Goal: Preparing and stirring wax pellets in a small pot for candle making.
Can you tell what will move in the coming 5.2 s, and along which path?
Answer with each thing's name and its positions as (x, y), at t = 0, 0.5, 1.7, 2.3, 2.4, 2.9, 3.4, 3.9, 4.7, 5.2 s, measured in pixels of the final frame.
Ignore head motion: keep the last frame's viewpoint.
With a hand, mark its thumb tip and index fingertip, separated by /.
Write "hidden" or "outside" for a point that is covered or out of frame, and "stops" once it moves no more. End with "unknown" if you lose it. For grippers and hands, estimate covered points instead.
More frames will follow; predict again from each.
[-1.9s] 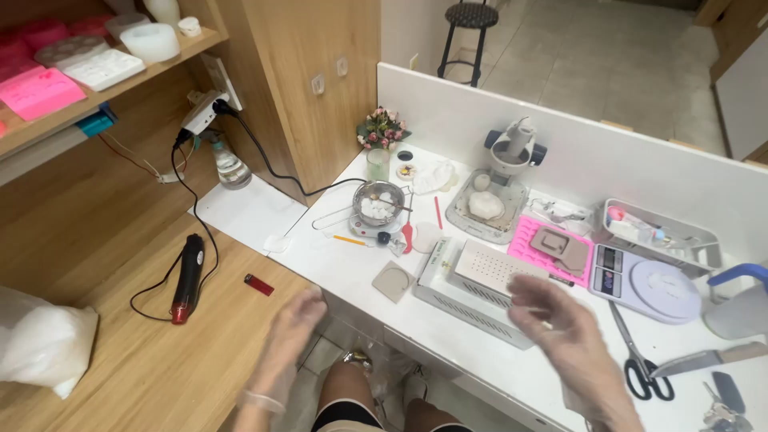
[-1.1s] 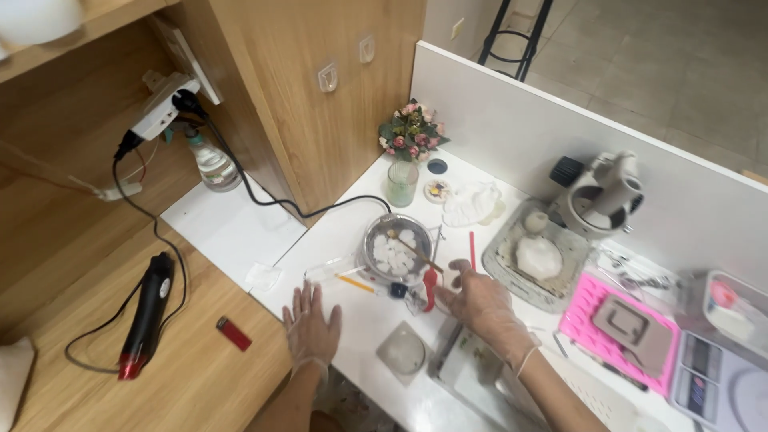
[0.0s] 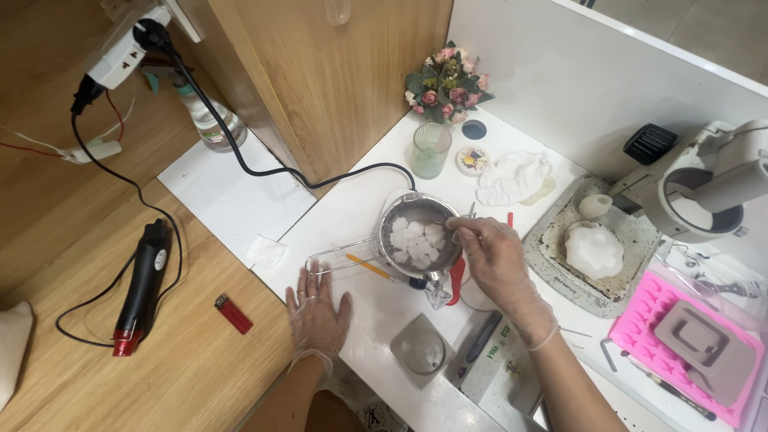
small metal stirring spoon: (442, 226) (435, 229) (433, 246) (426, 241) (441, 229) (440, 234) (445, 228) (433, 237) (454, 220) (449, 205)
left hand: (348, 294)/(323, 264) (346, 298)/(321, 270) (344, 295)/(320, 269) (346, 296)/(321, 269) (346, 296)/(322, 269) (346, 295)/(322, 269) (345, 296)/(322, 270) (346, 296)/(323, 270) (330, 301)/(322, 278) (350, 270)/(329, 221)
right hand: (459, 232)/(450, 225) (451, 238)/(443, 234) (447, 247)/(442, 245) (439, 246)/(433, 243) (453, 235)/(447, 233) (464, 223)/(450, 228) (464, 224)/(452, 228) (448, 237)/(439, 233) (474, 220)/(469, 221) (469, 216)/(465, 209)

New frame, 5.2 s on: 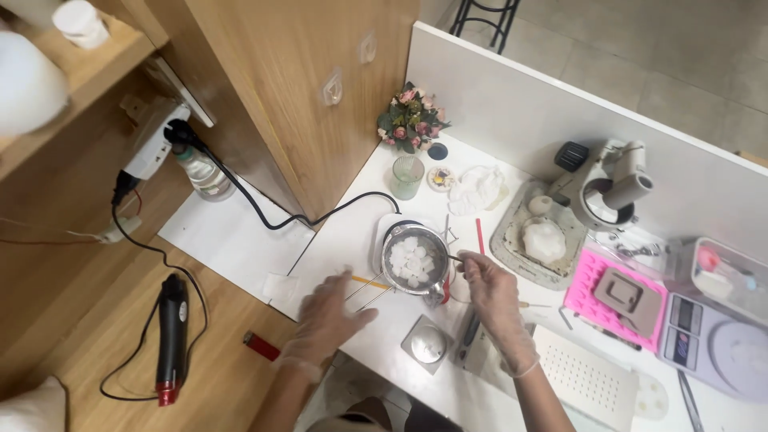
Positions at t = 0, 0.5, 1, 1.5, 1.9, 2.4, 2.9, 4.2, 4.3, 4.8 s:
small steel melting pot with wire handle: (414, 258) (421, 266) (430, 277) stops
small metal stirring spoon: (454, 257) (461, 253) (462, 243) (447, 235) (449, 235) (449, 235) (437, 260) (452, 258) (454, 255) (453, 250)
left hand: (373, 313)/(347, 268) (373, 302)/(367, 278) (377, 308)/(376, 282) stops
right hand: (468, 262)/(463, 253) (476, 257)/(468, 253) (489, 244)/(480, 243) (468, 222)/(461, 229) (473, 224)/(466, 230) (470, 226)/(463, 230) (454, 252)/(448, 256) (461, 261)/(460, 256) (463, 259)/(460, 254) (461, 255)/(459, 249)

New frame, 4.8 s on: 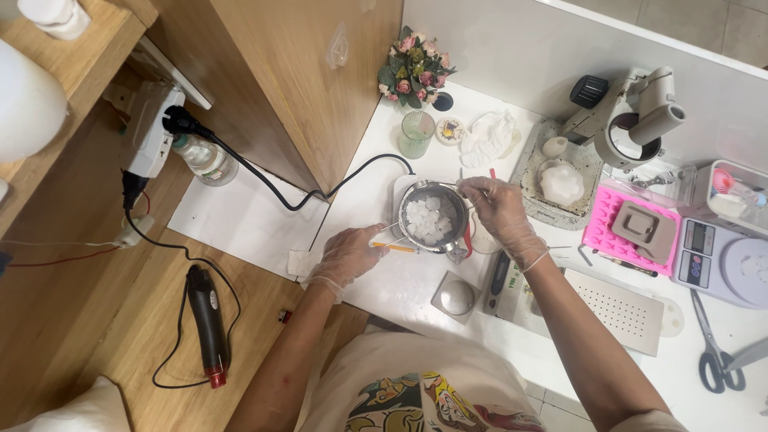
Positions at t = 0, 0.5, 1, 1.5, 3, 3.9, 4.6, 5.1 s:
small metal stirring spoon: (456, 187) (457, 187) (461, 192) (473, 204) (468, 207) (465, 208) (462, 203) (465, 199)
right hand: (465, 191)/(461, 185) (465, 192)/(461, 185) (469, 197)/(467, 191) (467, 218)/(471, 215) (471, 219)/(473, 214) (469, 223)/(471, 221) (465, 217)/(467, 216) (470, 215)/(468, 208)

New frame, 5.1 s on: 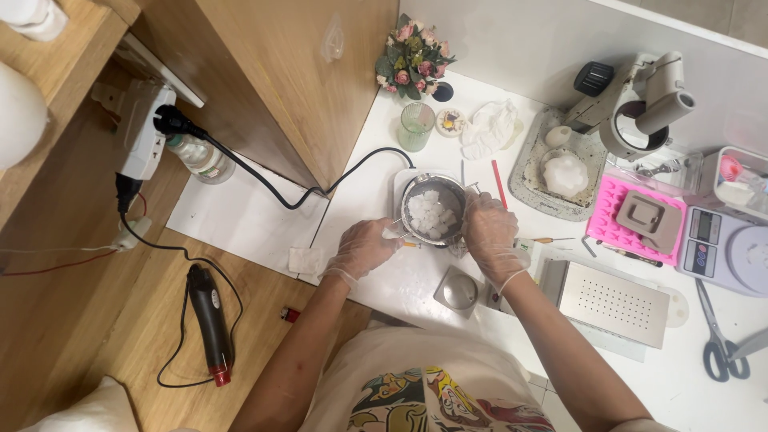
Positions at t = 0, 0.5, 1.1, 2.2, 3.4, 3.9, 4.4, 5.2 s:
small steel melting pot with wire handle: (434, 210) (448, 230) (434, 204) stops
small metal stirring spoon: (467, 191) (467, 179) (460, 207) (447, 210) (457, 198) (458, 199) (448, 212) (449, 189)
left hand: (402, 242)/(391, 225) (414, 260)/(406, 237) (408, 238)/(387, 233) (408, 239)/(388, 236) (412, 235)/(390, 229) stops
right hand: (473, 207)/(470, 200) (484, 200)/(482, 192) (470, 206)/(464, 196) (454, 202)/(450, 186) (466, 200)/(470, 204) (469, 206)/(466, 201) (458, 218)/(468, 220) (460, 201)/(452, 193)

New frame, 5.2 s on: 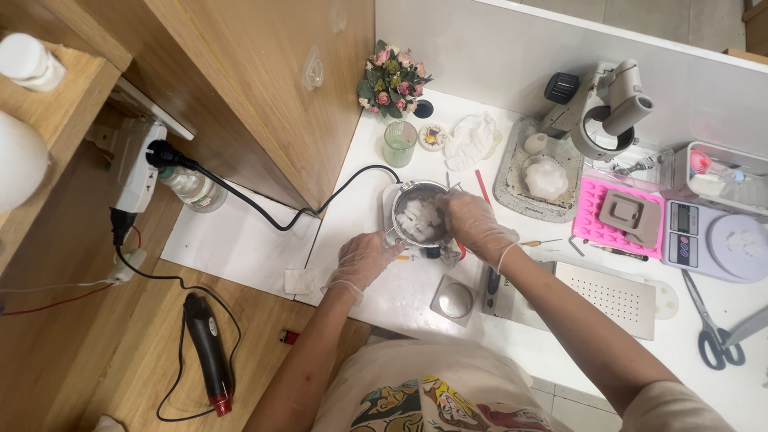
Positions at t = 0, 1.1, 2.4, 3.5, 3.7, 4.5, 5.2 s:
small metal stirring spoon: (436, 200) (432, 216) (446, 203) (444, 215) (437, 225) (433, 225) (447, 206)
right hand: (447, 211)/(439, 204) (441, 221)/(446, 224) (459, 210)/(459, 208) (462, 220)/(465, 218) (445, 236)/(448, 235) (444, 240)/(441, 236) (454, 206)/(458, 205)

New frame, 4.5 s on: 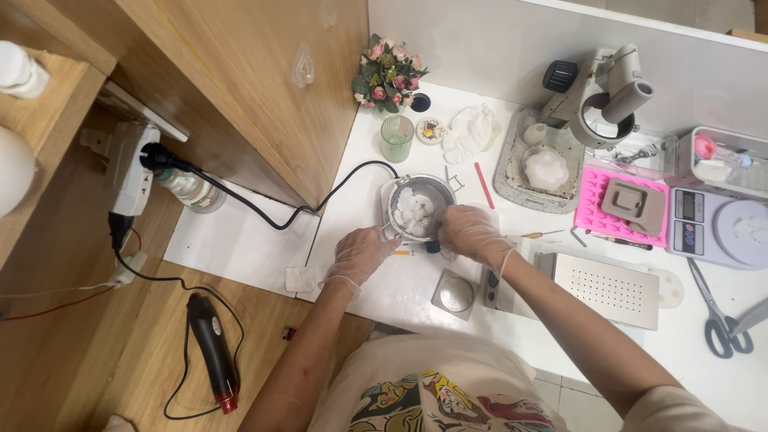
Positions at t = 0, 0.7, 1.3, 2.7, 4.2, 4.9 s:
small metal stirring spoon: (431, 220) (445, 200) (440, 217) (440, 226) (457, 197) (458, 203)
left hand: (400, 242)/(379, 239) (399, 242)/(378, 239) (402, 246)/(380, 241) (381, 253)/(373, 228) (384, 256)/(366, 223) (416, 256)/(417, 255)
right hand: (443, 235)/(439, 231) (451, 200)/(455, 198) (447, 223)/(447, 217) (460, 226)/(453, 220) (469, 203)/(465, 197) (479, 211)/(471, 202)

